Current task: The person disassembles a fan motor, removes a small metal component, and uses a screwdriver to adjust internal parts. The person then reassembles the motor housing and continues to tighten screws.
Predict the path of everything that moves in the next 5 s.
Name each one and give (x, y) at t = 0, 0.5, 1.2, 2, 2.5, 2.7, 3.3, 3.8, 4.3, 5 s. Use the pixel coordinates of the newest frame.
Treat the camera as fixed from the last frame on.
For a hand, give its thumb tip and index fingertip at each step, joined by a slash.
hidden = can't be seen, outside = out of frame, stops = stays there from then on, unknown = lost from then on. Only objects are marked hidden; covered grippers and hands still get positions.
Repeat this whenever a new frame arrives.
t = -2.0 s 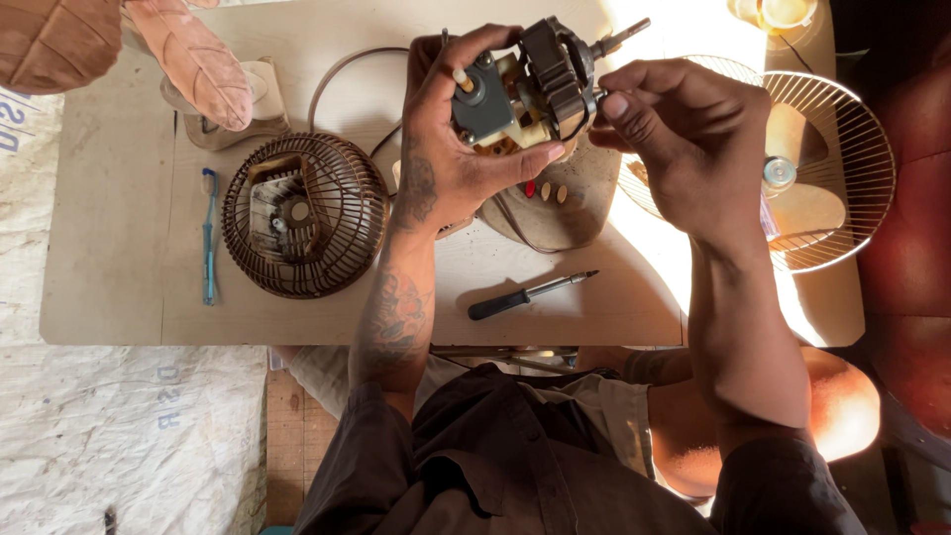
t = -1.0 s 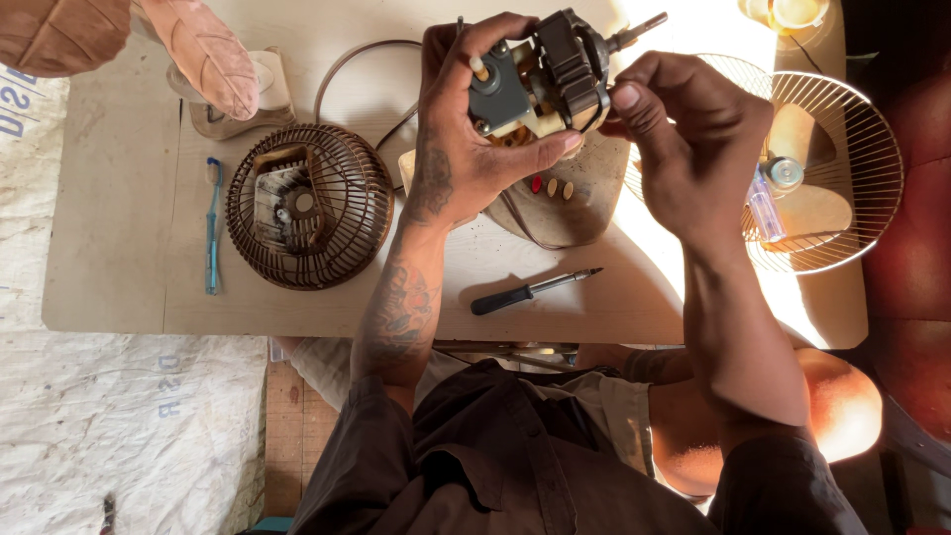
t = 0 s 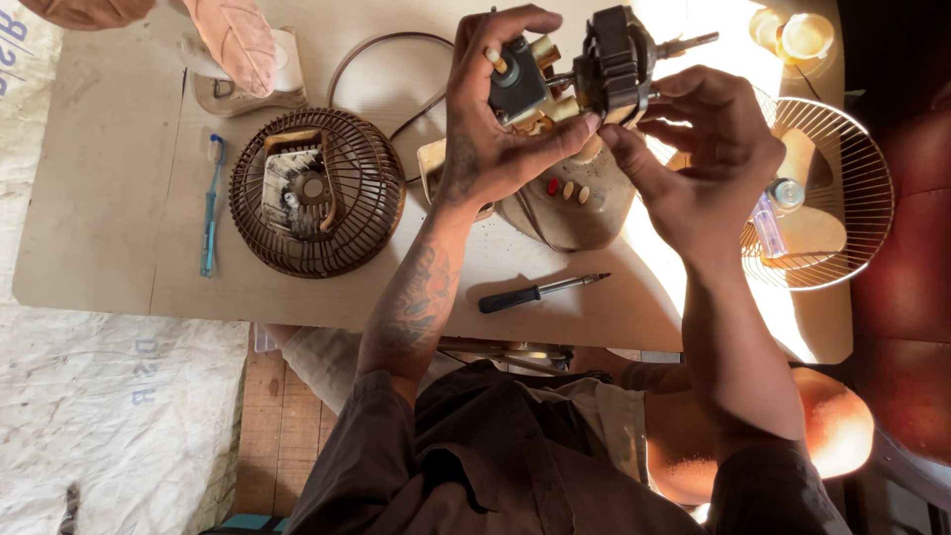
fan motor on beige stand: (612, 65) (641, 59) (652, 59) (654, 55) (655, 59) (651, 60) (654, 60) (656, 62) (653, 61) (622, 64)
gray and cream gearbox: (520, 83) (532, 89) (555, 97) (555, 105) (552, 102) (547, 99) (555, 70) (576, 66) (580, 75) (551, 73)
small metal screw: hidden hidden hidden (505, 47) (518, 23) (515, 22) hidden hidden hidden hidden
left hand: (590, 124)/(548, 33) (591, 121)/(565, 46) (618, 116)/(592, 47) (623, 148)/(575, 46) (600, 170)/(578, 26) (586, 174)/(575, 17) (598, 149)/(582, 14) (614, 142)/(596, 14) (636, 142)/(606, 49) (624, 126)/(569, 58)
right hand: (608, 125)/(660, 88) (626, 113)/(690, 80) (647, 111)/(699, 86) (640, 108)/(692, 88) (641, 115)/(689, 85) (640, 114)/(689, 83) (639, 119)/(692, 84) (645, 121)/(694, 83) (659, 117)/(687, 96) (671, 151)/(661, 102)

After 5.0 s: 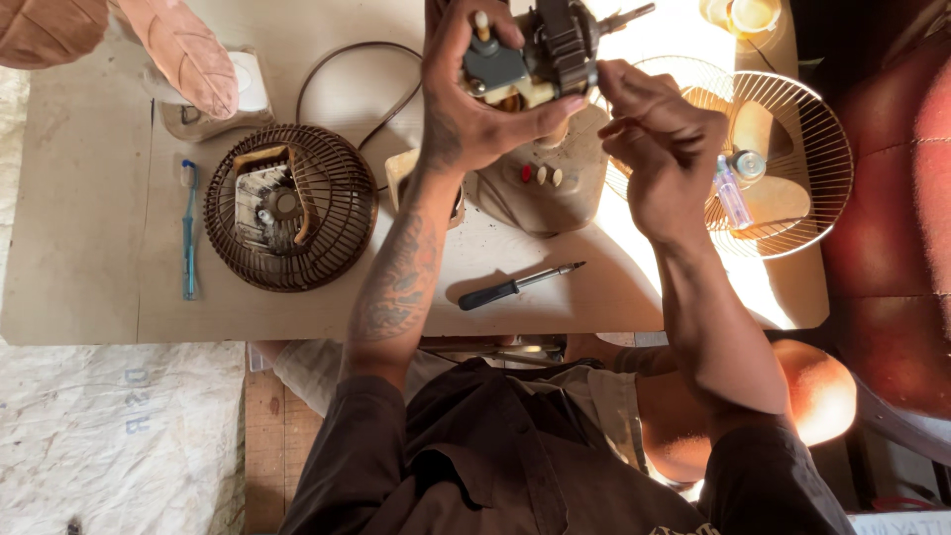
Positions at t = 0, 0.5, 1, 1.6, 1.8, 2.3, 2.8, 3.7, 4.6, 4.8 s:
fan motor on beige stand: (562, 48) (550, 52) (560, 60) (551, 51) (521, 63) (490, 70) (506, 68) (521, 67) (533, 67) (525, 64)
gray and cream gearbox: (496, 62) (487, 54) (498, 62) (489, 60) (458, 66) (425, 66) (441, 66) (457, 65) stops
black-handled screwdriver: (517, 285) (517, 285) (523, 287) (596, 260) (623, 240) (655, 178) (671, 127) (701, 78) (711, 86) (703, 87)
left hand: (571, 106)/(511, 46) (552, 109)/(509, 31) (579, 114)/(532, 30) (550, 111)/(505, 44) (519, 116)/(478, 52) (492, 129)/(446, 60) (505, 135)/(460, 57) (525, 155)/(474, 57) (531, 142)/(486, 50) (526, 142)/(481, 51)
right hand: (620, 127)/(603, 81) (621, 170)/(622, 115) (491, 317)/(487, 279) (608, 260)/(586, 244) (655, 259)/(631, 250) (693, 215)/(697, 180) (713, 157)/(716, 134) (752, 92)/(772, 76) (763, 84)/(776, 83) (761, 90)/(770, 86)

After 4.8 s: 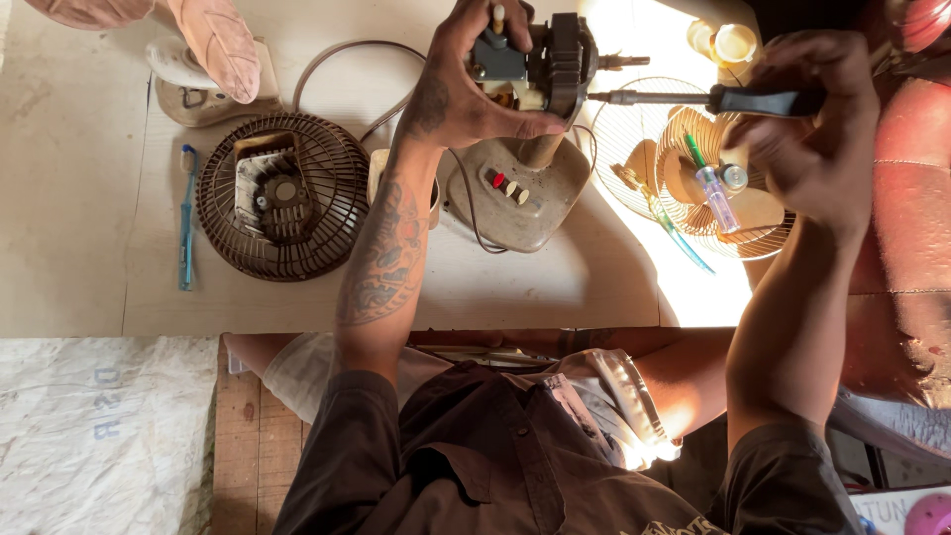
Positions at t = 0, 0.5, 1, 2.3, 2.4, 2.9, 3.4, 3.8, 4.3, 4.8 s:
fan motor on beige stand: (562, 64) (568, 66) (569, 74) (581, 76) (587, 78) (577, 68) stops
gray and cream gearbox: (499, 58) (508, 60) (509, 68) (520, 71) (525, 73) (515, 62) (515, 63) (517, 57) stops
black-handled screwdriver: (709, 100) (713, 111) (716, 110) (728, 107) (730, 107) (725, 99) (726, 113) (720, 109) stops
left hand: (556, 137)/(521, 48) (561, 135)/(524, 51) (560, 138)/(528, 56) (571, 145)/(543, 53) (573, 146)/(541, 63) (559, 140)/(533, 58) (566, 134)/(533, 57) (561, 135)/(533, 55) stops
right hand: (769, 100)/(772, 99) (752, 133)/(774, 110) (748, 118)/(759, 107) (727, 130)/(740, 90) (730, 125)/(744, 92) (727, 125)/(747, 75) (721, 128)/(754, 94) (739, 103)/(728, 111) (714, 113)/(718, 122) (702, 125)/(728, 80)

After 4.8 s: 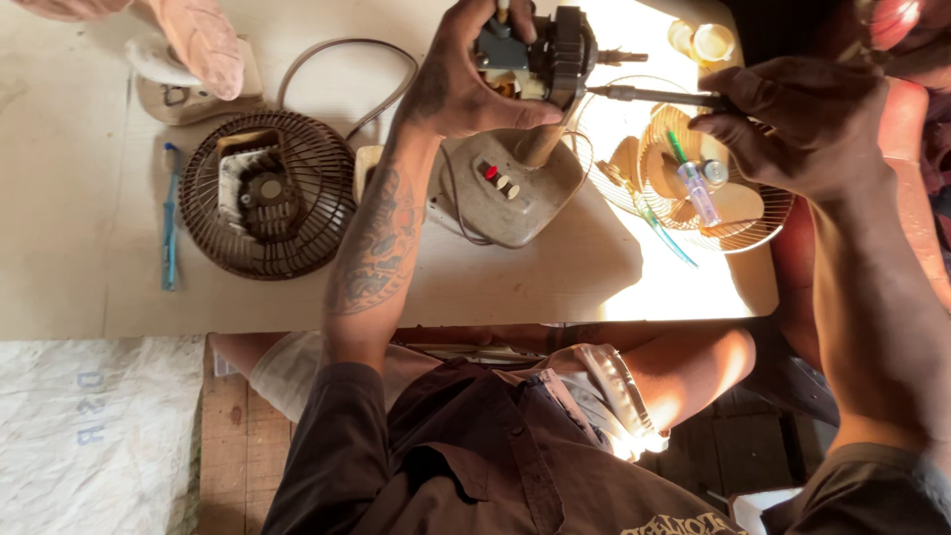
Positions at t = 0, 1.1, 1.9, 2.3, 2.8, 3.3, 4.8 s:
black-handled screwdriver: (701, 100) (754, 51) (650, 56) (660, 49) (685, 39) stops
left hand: (549, 124)/(520, 42) (548, 121)/(528, 17) (534, 144)/outside (536, 132)/(475, 17) (582, 149)/(497, 48) (582, 105)/(553, 93) (585, 104)/(551, 71)
right hand: (686, 116)/(710, 72) (700, 62)/(702, 46) (614, 61)/(622, 60) (610, 61)/(620, 47) (645, 44)/(642, 75) (634, 51)/(630, 56) (620, 38)/(617, 61)

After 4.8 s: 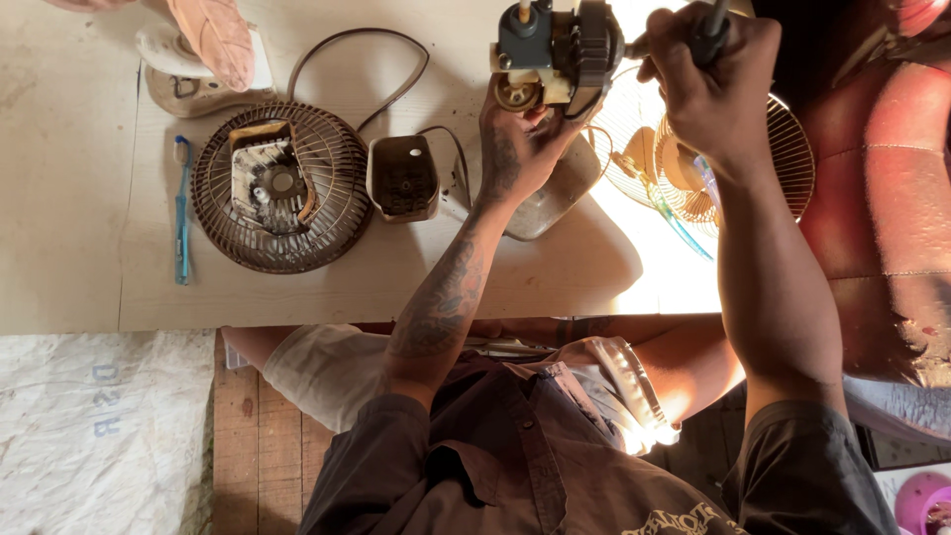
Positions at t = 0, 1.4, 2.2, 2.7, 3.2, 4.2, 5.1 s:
black-handled screwdriver: (713, 25) (698, 28) (699, 38) (709, 41) (698, 40) (697, 38) (699, 32)
left hand: (604, 92)/(568, 57) (609, 101)/(593, 79) (620, 99)/(597, 71) (607, 100)/(579, 67) (616, 99)/(583, 71) (612, 90)/(577, 56) (600, 96)/(561, 57)
right hand: (644, 22)/(640, 46) (647, 34)/(660, 4) (641, 50)/(656, 21) (655, 45)/(666, 32) (640, 48)/(652, 29) (647, 42)/(653, 37) (652, 39)/(656, 46)

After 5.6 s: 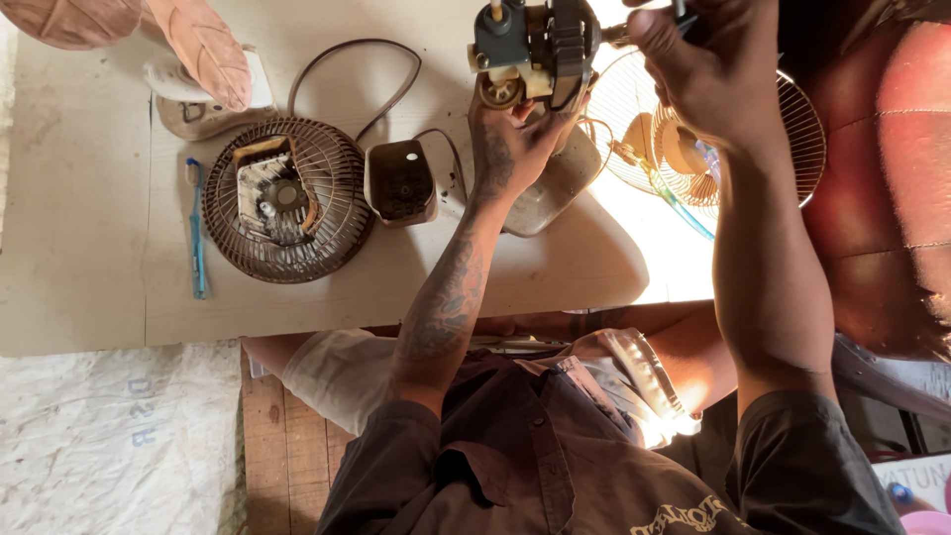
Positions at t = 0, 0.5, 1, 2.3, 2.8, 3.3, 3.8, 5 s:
fan motor on beige stand: (565, 48) (564, 49) (564, 50) (554, 58) (545, 61) (561, 64) (574, 57) (574, 57)
black-handled screwdriver: (682, 13) hidden hidden (643, 107) (632, 124) (631, 136) (650, 171) (685, 119)
small metal screw: hidden hidden hidden hidden hidden hidden (486, 157) (629, 130)
left hand: (592, 83)/(555, 49) (590, 84)/(554, 53) (588, 83)/(556, 48) (592, 99)/(585, 60) (578, 118)/(579, 91) (503, 138)/(515, 95) (478, 159)/(485, 135) (564, 124)/(515, 74)
right hand: (634, 14)/(634, 15) (627, 13)/(631, 20) outside/(637, 37) (590, 131)/(595, 100) (571, 154)/(584, 134) (580, 157)/(587, 141) (612, 206)/(631, 169) (639, 137)/(645, 132)

